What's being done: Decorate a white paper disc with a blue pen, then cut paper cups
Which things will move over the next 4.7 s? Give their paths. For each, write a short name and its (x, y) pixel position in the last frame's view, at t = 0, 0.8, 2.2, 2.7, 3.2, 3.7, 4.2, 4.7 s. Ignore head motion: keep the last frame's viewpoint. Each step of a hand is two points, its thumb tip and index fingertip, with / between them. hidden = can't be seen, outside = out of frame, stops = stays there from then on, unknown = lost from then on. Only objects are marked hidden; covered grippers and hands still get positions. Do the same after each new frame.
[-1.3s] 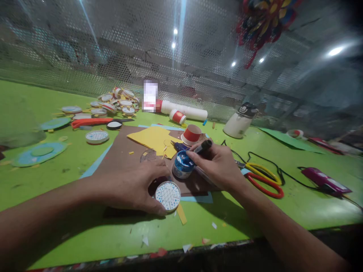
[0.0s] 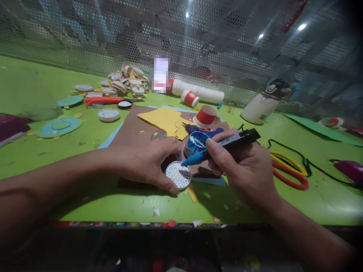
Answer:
black marker pen with blue tip: (221, 147) (213, 150) (212, 157) (220, 150) (213, 153) (212, 151) (216, 150) (212, 153)
left hand: (182, 192)/(184, 165) (182, 192)/(190, 166) (183, 192)/(188, 165) (183, 192)/(182, 169) (184, 193)/(187, 166) (182, 193)/(187, 165) (184, 193)/(189, 166) (184, 193)/(193, 164)
right hand: (206, 145)/(208, 150) (199, 146)/(203, 155) (196, 157)/(199, 160) (203, 149)/(207, 154) (198, 152)/(201, 158) (198, 149)/(205, 160) (200, 149)/(205, 155) (196, 150)/(203, 161)

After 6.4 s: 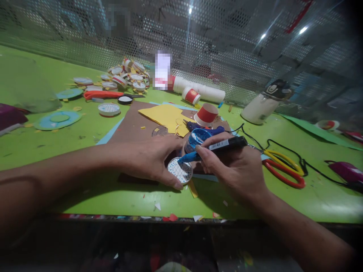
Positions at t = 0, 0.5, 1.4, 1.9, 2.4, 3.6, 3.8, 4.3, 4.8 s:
white paper disc with blue dots: (180, 171) (180, 171) (179, 170) (180, 171) (180, 169) (178, 170) (179, 169) (179, 169) (180, 160)
left hand: (185, 190)/(189, 161) (183, 188)/(185, 161) (180, 187)/(178, 160) (183, 188)/(181, 159) (183, 184)/(184, 161) (177, 184)/(183, 164) (180, 184)/(185, 159) (176, 181)/(185, 160) (179, 174)/(180, 153)
right hand: (196, 148)/(201, 152) (196, 149)/(201, 153) (254, 106)/(255, 121) unknown

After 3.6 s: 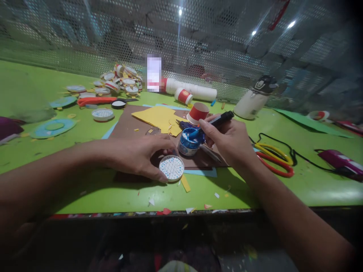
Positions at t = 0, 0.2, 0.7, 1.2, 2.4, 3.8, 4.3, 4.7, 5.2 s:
white paper disc with blue dots: (171, 168) (171, 167) (172, 166) (172, 158) (164, 136) (167, 151) (169, 146) (171, 141) (166, 130)
black marker pen with blue tip: (212, 124) (211, 124) (209, 125) (211, 126) (208, 130) hidden hidden (221, 98) (221, 98)
small jar of blue paint: (189, 141) (189, 141) (189, 141) (189, 141) (188, 141) hidden hidden (212, 106) (212, 106)
left hand: (170, 180)/(176, 162) (172, 180)/(178, 157) (169, 178)/(177, 158) (171, 171)/(173, 152) (166, 144)/(172, 130) (170, 162)/(176, 146) unknown
right hand: (199, 120)/(200, 129) (200, 123)/(200, 127) (200, 124)/(200, 129) (239, 97)/(221, 116) (182, 148)/(198, 113) unknown

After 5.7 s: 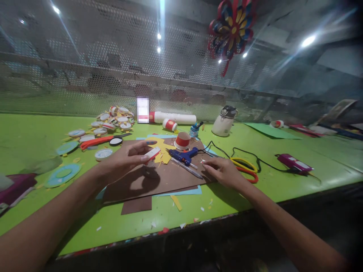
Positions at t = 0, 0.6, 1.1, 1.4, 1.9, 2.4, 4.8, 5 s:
white paper disc with blue dots: (151, 155) (151, 154) (150, 152) (156, 167) (159, 206) (152, 174) (133, 135) (127, 132)
scissors with red and yellow handles: (243, 168) (243, 168) (243, 168) (243, 168) (243, 168) (243, 168) (192, 171) (183, 169)
slim silver pen: (186, 168) (186, 168) (180, 166) (178, 167) (162, 170) stops
left hand: (151, 157)/(157, 145) (150, 155)/(153, 144) (150, 152)/(151, 141) (150, 176)/(163, 154) (145, 234)/(176, 196) (145, 177)/(163, 162) (127, 137)/(136, 128) (122, 134)/(129, 122)
right hand: (203, 167)/(202, 165) (193, 154)/(192, 151) (191, 168)/(191, 173) (184, 168)/(188, 175) (177, 159)/(181, 168) (213, 130)/(210, 137) (193, 194)/(179, 172) (182, 186)/(169, 173)

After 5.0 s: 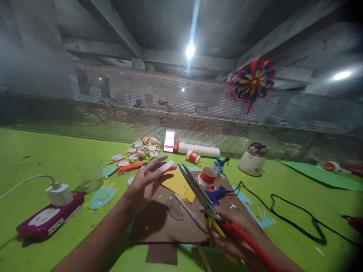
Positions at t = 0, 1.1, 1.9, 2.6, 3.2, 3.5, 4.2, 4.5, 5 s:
white paper disc with blue dots: (166, 168) (170, 176) (166, 173) (164, 171) (168, 175) (167, 173) (167, 173) (166, 173) (171, 180)
scissors with red and yellow handles: (216, 217) (207, 220) (213, 217) (215, 219) (217, 217) (217, 218) (214, 225) (214, 224) (221, 217)
left hand: (163, 170)/(167, 158) (165, 183)/(174, 165) (173, 187)/(169, 157) (170, 182)/(163, 153) (175, 188)/(168, 155) (174, 187)/(165, 152) (172, 187)/(163, 152) (175, 189)/(164, 152) (184, 198)/(176, 164)
right hand: (215, 240)/(200, 218) (201, 242)/(196, 220) (212, 232)/(209, 213) (212, 234)/(208, 213) (214, 230)/(211, 212) (214, 232)/(211, 212) (211, 248)/(206, 219) (214, 249)/(207, 218) (211, 225)/(209, 213)

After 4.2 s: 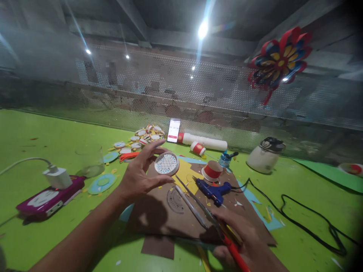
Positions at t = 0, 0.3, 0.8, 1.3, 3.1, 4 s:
white paper disc with blue dots: (167, 164) (166, 165) (171, 173) (188, 194) (173, 173) (178, 179)
scissors with red and yellow handles: (217, 227) (217, 223) (227, 218) (222, 204) (216, 237) (219, 239)
left hand: (172, 180)/(163, 141) (175, 183)/(164, 141) (184, 193)/(178, 155) (204, 220)/(195, 184) (175, 196)/(173, 160) (181, 205)/(181, 167)
right hand: (212, 249)/(208, 217) (214, 249)/(209, 214) (213, 224)/(211, 210) (204, 203)/(204, 198) (216, 259)/(210, 228) (218, 266)/(211, 232)

